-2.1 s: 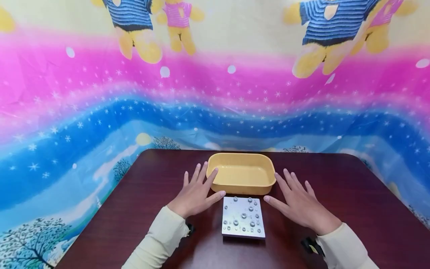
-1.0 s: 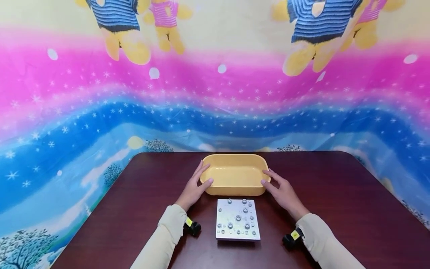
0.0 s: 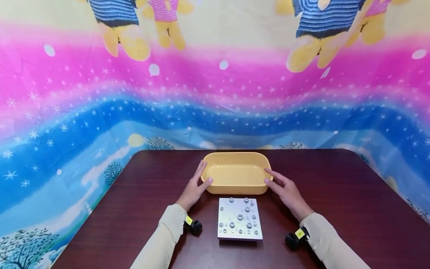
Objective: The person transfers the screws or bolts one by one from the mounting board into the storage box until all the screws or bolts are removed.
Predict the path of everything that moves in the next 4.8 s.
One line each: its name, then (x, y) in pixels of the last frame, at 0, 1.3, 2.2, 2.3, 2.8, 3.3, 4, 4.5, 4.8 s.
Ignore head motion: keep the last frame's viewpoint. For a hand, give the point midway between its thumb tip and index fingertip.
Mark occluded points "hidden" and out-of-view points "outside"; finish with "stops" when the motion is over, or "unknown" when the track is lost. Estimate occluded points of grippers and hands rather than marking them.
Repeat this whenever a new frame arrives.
small silver screw: (254, 217) (254, 217) (254, 217) (254, 217) hidden hidden (253, 214) (252, 211) (248, 205)
right hand: (268, 175) (269, 180) (262, 180) (256, 191) (256, 216) (255, 216) (258, 212) (256, 207) (253, 202)

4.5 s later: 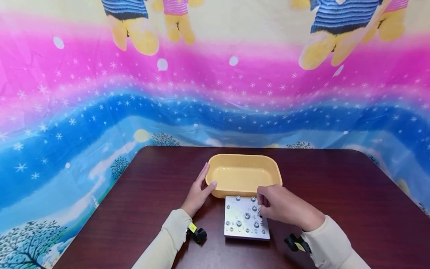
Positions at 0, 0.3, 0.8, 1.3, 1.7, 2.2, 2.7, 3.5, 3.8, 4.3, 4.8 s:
small silver screw: (259, 211) (256, 205) (255, 183) (253, 177) (253, 180) (253, 182) (254, 181) (251, 178) stops
right hand: (265, 207) (261, 202) (261, 183) (257, 177) (255, 179) (254, 178) (254, 174) (258, 169) (263, 177) (262, 197) (262, 203)

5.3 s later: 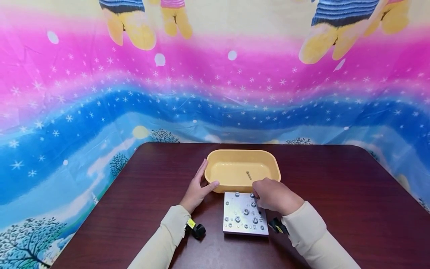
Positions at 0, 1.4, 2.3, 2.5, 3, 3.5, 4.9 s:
small silver screw: (257, 197) (256, 196) (257, 195) (257, 194) (256, 185) (256, 178) (257, 182)
right hand: (260, 202) (258, 197) (260, 193) (260, 191) (261, 186) (260, 180) (259, 180)

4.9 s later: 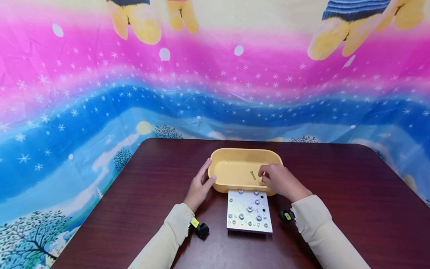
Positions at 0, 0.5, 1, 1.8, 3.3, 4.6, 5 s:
right hand: (264, 178) (263, 178) (263, 178) (261, 173) (262, 172) (273, 226) (273, 226)

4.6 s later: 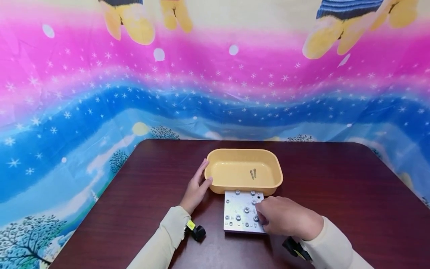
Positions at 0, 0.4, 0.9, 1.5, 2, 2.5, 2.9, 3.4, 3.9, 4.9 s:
small silver screw: (263, 225) (263, 225) (262, 225) (262, 225) (261, 224) (261, 222) (260, 216) (257, 193) (253, 173) (251, 173)
right hand: (269, 226) (269, 226) (268, 225) (268, 226) (264, 224) (262, 221) (260, 216) (260, 195) (256, 172) (253, 171)

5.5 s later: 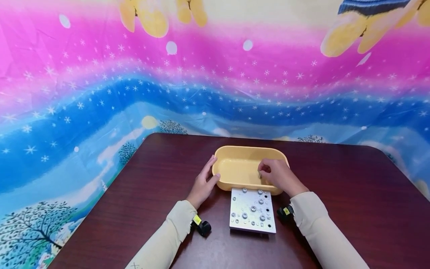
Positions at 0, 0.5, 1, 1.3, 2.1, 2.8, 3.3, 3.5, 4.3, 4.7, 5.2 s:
right hand: (262, 173) (262, 173) (261, 174) (261, 173) (261, 171) (262, 168) (259, 176) (259, 183) (257, 206) (256, 212) (255, 213)

